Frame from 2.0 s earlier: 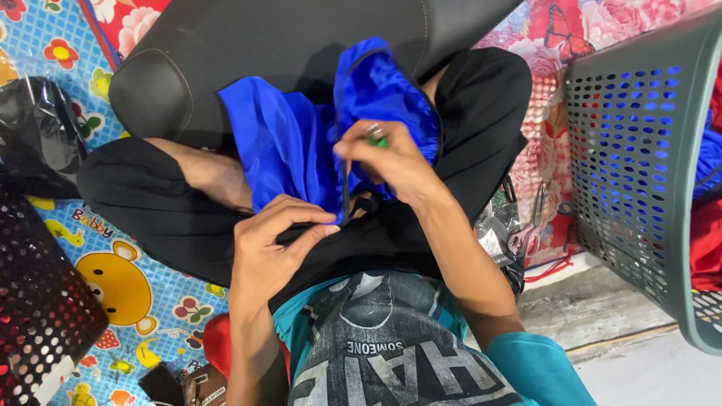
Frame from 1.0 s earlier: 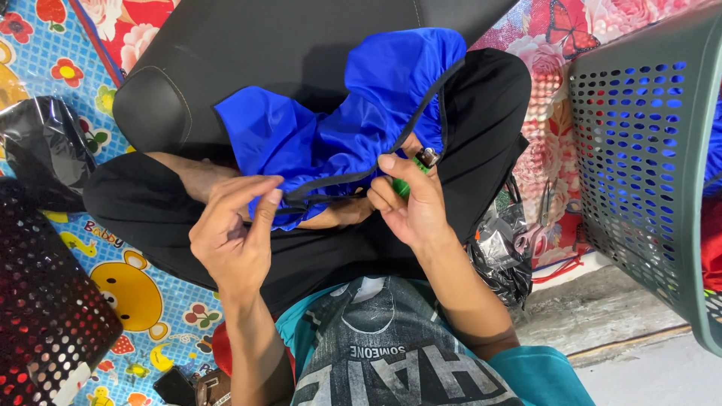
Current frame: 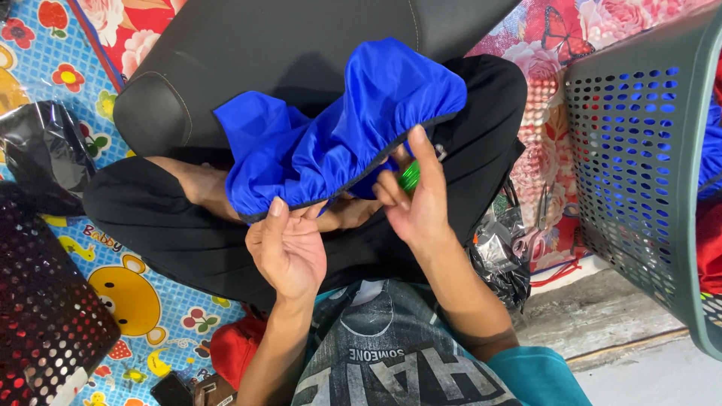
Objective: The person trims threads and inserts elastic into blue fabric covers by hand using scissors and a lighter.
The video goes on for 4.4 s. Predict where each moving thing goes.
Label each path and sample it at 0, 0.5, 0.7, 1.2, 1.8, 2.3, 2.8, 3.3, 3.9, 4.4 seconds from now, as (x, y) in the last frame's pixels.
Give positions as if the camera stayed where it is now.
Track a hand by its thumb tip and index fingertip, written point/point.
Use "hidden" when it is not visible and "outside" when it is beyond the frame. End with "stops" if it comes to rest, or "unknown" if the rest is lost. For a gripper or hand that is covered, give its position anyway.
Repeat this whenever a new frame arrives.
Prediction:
blue fabric cover with black elastic trim: (338, 135) (339, 133) (337, 131) (327, 138) (340, 135) (327, 155) (336, 162) (321, 154) (289, 281) (267, 267)
green lighter: (414, 173) (475, 171) (486, 174) (447, 154) (455, 147) (467, 136) (492, 128) (458, 157) (370, 397) (449, 249)
left hand: (279, 206)/(296, 202) (195, 192)/(223, 169) (168, 200)/(194, 177) (285, 172)/(283, 157) (277, 121)/(293, 115) (259, 138)/(254, 172) (244, 140)/(241, 166) (202, 143)/(210, 142) (213, 241)/(258, 202) (34, 340)/(144, 360)
right hand: (413, 132)/(404, 145) (466, 128)/(467, 152) (486, 134)/(475, 160) (407, 134)/(405, 143) (418, 122)/(420, 126) (420, 136)/(434, 139) (447, 126)/(470, 157) (408, 125)/(403, 111) (322, 344)/(309, 326) (412, 214)/(406, 198)

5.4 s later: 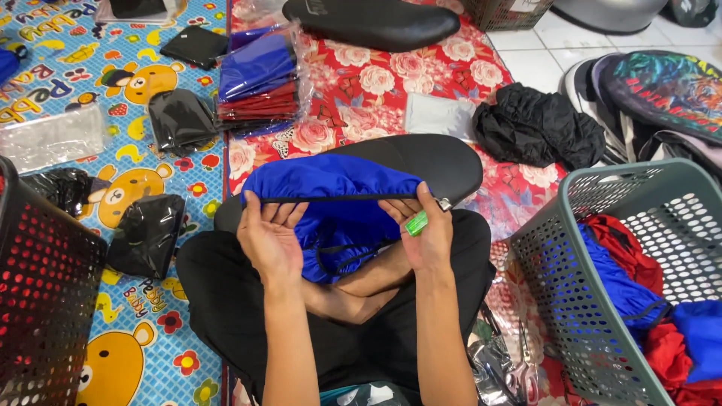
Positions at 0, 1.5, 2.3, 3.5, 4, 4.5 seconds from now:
blue fabric cover with black elastic trim: (333, 209) (348, 203) (366, 210) (353, 213) (349, 224) (351, 222)
green lighter: (425, 218) (418, 225) (436, 223) (426, 221) (423, 222) (444, 211)
left hand: (249, 194)/(266, 206) (331, 200)/(347, 206) (362, 236)/(344, 233) (304, 200)/(303, 205) (291, 205)/(288, 220) (279, 197)/(282, 209)
right hand: (421, 185)/(413, 199) (413, 199)/(403, 200) (429, 197)/(421, 212) (398, 202)/(412, 198) (401, 220)/(405, 222) (430, 209)/(439, 224)

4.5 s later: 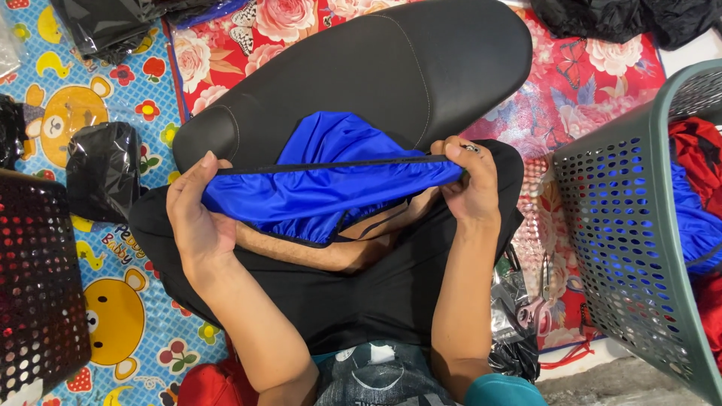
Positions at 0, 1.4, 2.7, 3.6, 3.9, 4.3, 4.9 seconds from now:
blue fabric cover with black elastic trim: (329, 180) (320, 159) (313, 155) (326, 154) (323, 157) (321, 164) (337, 167)
green lighter: (468, 151) (430, 180) (417, 173) (453, 190) (435, 185) (415, 162) (436, 164)
left hand: (215, 155)/(225, 171) (230, 163)/(264, 193) (254, 146)/(294, 141) (185, 157)/(230, 176) (213, 148)/(248, 174) (312, 186)/(292, 171) (298, 174)/(294, 161)
right hand: (447, 148)/(458, 170) (424, 140)/(416, 158) (401, 135)/(406, 150) (435, 161)/(439, 163) (412, 137)/(416, 163) (380, 170)/(382, 153) (401, 157)/(400, 158)

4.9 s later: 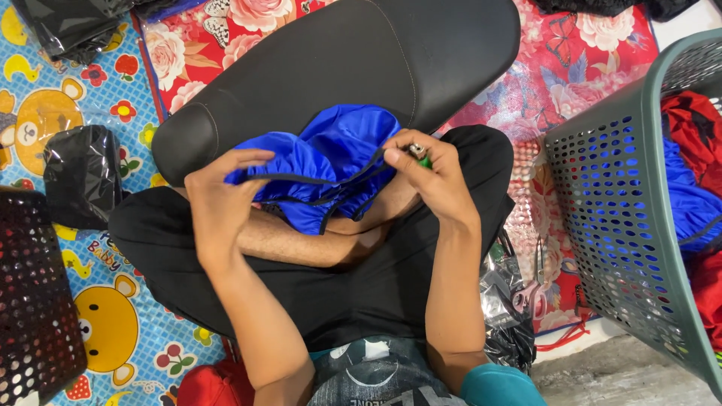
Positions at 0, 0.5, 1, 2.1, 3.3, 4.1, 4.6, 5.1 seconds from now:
blue fabric cover with black elastic trim: (318, 164) (314, 172) (313, 173) (299, 156) (290, 154) (301, 148) stops
green lighter: (421, 156) (427, 157) (433, 152) (416, 154) (406, 170) (410, 191) (409, 185) (399, 155)
left hand: (279, 173)/(272, 159) (212, 160)/(216, 185) (205, 160)/(215, 181) (216, 144)/(195, 154) (312, 139)/(322, 151) (327, 171)/(323, 161) (328, 177)/(324, 165) (329, 160)/(335, 163)
right hand: (384, 149)/(383, 151) (404, 144)/(408, 161) (415, 140)/(418, 152) (392, 138)/(390, 136) (361, 144)/(363, 145) (362, 160)/(362, 164) (362, 158)/(363, 161) (399, 157)/(390, 135)

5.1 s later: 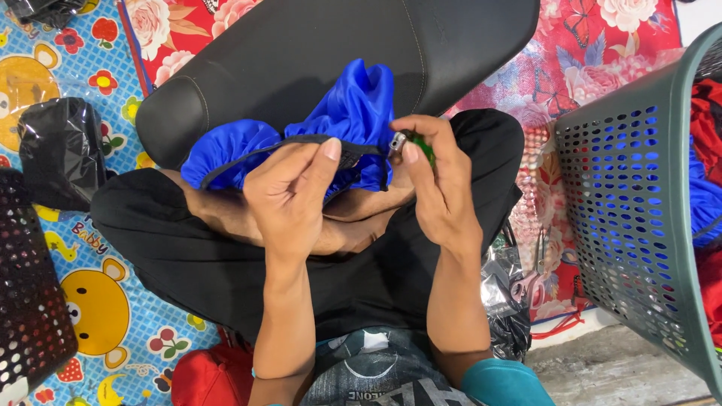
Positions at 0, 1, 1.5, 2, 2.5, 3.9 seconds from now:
blue fabric cover with black elastic trim: (302, 133) (366, 139) (367, 138) (364, 138) (357, 140) (346, 145)
green lighter: (410, 145) (449, 201) (446, 200) (444, 201) (440, 223) (449, 211)
left hand: (331, 148)/(339, 152) (440, 172)/(443, 177) (442, 175)/(443, 183) (437, 170)/(442, 180) (426, 163)/(432, 176) (392, 189)/(418, 154)
right hand: (410, 148)/(400, 122) (460, 187)/(430, 206) (459, 186)/(431, 208) (460, 185)/(430, 205) (421, 211)/(437, 176) (416, 199)/(416, 197)

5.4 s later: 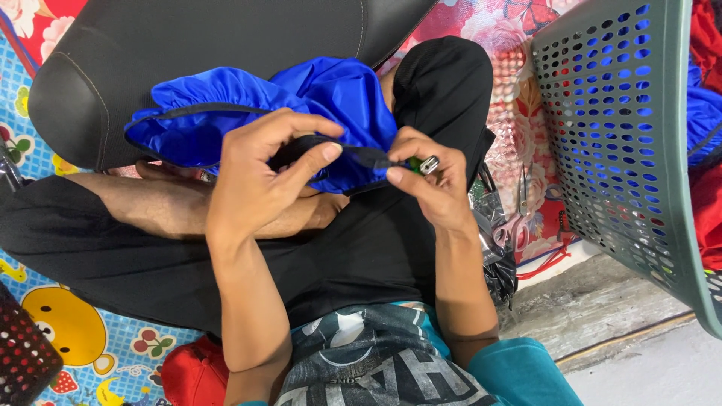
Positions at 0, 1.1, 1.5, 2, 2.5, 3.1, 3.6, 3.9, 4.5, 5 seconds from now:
blue fabric cover with black elastic trim: (273, 118) (279, 106) (297, 71) (296, 73) (288, 88) (296, 99) (296, 103) (303, 104) (297, 99) (309, 98)
green lighter: (423, 165) (404, 166) (474, 161) (474, 176) (434, 145) (474, 147) (484, 137) (477, 141) (486, 133) (449, 205)
left hand: (338, 145)/(338, 135) (255, 111)/(270, 151) (130, 149)/(177, 175) (98, 121)/(149, 137) (283, 164)/(242, 150) (270, 166)/(237, 133) (221, 124)/(214, 172) (209, 117)/(197, 161) (238, 130)/(229, 153) (282, 159)/(265, 163)
right hand: (388, 170)/(388, 164) (392, 130)/(402, 138) (485, 105)/(472, 123) (484, 131)/(473, 144) (390, 135)/(398, 126) (415, 163)/(437, 145) (443, 138)/(449, 152) (460, 129)/(472, 142) (443, 138)/(458, 142) (430, 173)/(445, 181)

